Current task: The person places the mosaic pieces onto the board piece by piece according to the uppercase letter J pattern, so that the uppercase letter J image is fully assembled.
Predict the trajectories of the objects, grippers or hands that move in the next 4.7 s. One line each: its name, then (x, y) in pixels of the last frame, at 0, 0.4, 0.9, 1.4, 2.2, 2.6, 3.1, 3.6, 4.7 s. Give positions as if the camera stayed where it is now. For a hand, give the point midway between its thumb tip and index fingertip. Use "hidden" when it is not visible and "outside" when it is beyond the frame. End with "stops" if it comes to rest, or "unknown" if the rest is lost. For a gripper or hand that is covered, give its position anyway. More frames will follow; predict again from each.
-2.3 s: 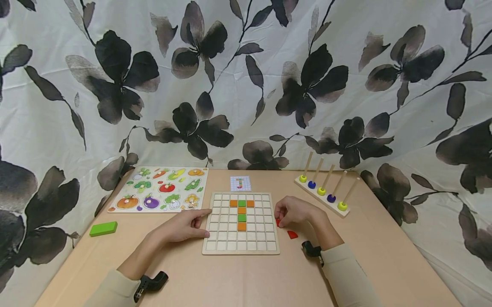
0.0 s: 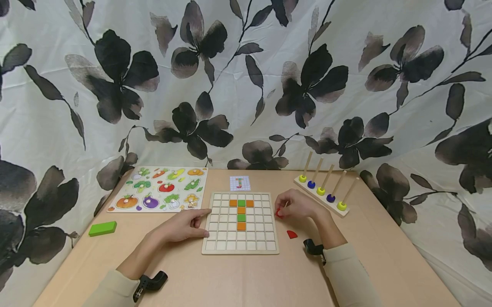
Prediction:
red quarter-circle mosaic piece: (278, 214) (269, 214) (261, 217) (251, 222) (242, 230) (242, 233) stops
right hand: (276, 214) (267, 214) (259, 218) (249, 223) (241, 232) (241, 235) stops

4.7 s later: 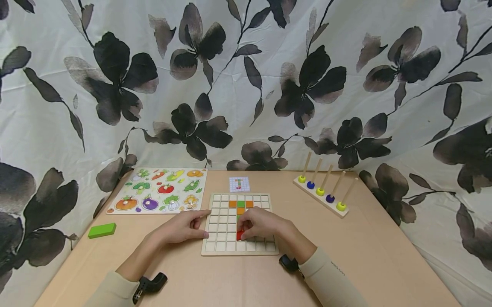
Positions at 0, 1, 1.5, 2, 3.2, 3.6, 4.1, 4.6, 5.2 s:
red quarter-circle mosaic piece: (291, 235) (291, 235) (291, 235) (291, 235) (291, 235) (290, 235) (290, 233) (286, 225) (278, 213)
right hand: (238, 239) (243, 224) (258, 217) (270, 217) (287, 235) (288, 237) (288, 237) (284, 228) (279, 218)

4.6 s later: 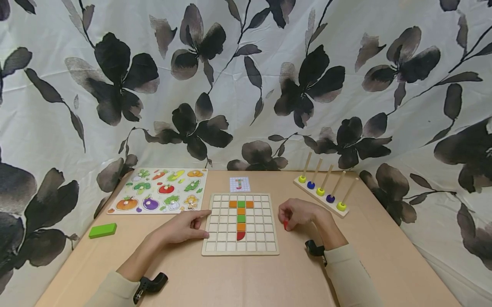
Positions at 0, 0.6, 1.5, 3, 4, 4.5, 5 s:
red quarter-circle mosaic piece: (286, 225) (278, 213) (268, 210) (238, 214) (231, 228) (233, 232) (233, 233)
right hand: (284, 227) (279, 218) (263, 211) (237, 216) (231, 231) (232, 236) (232, 236)

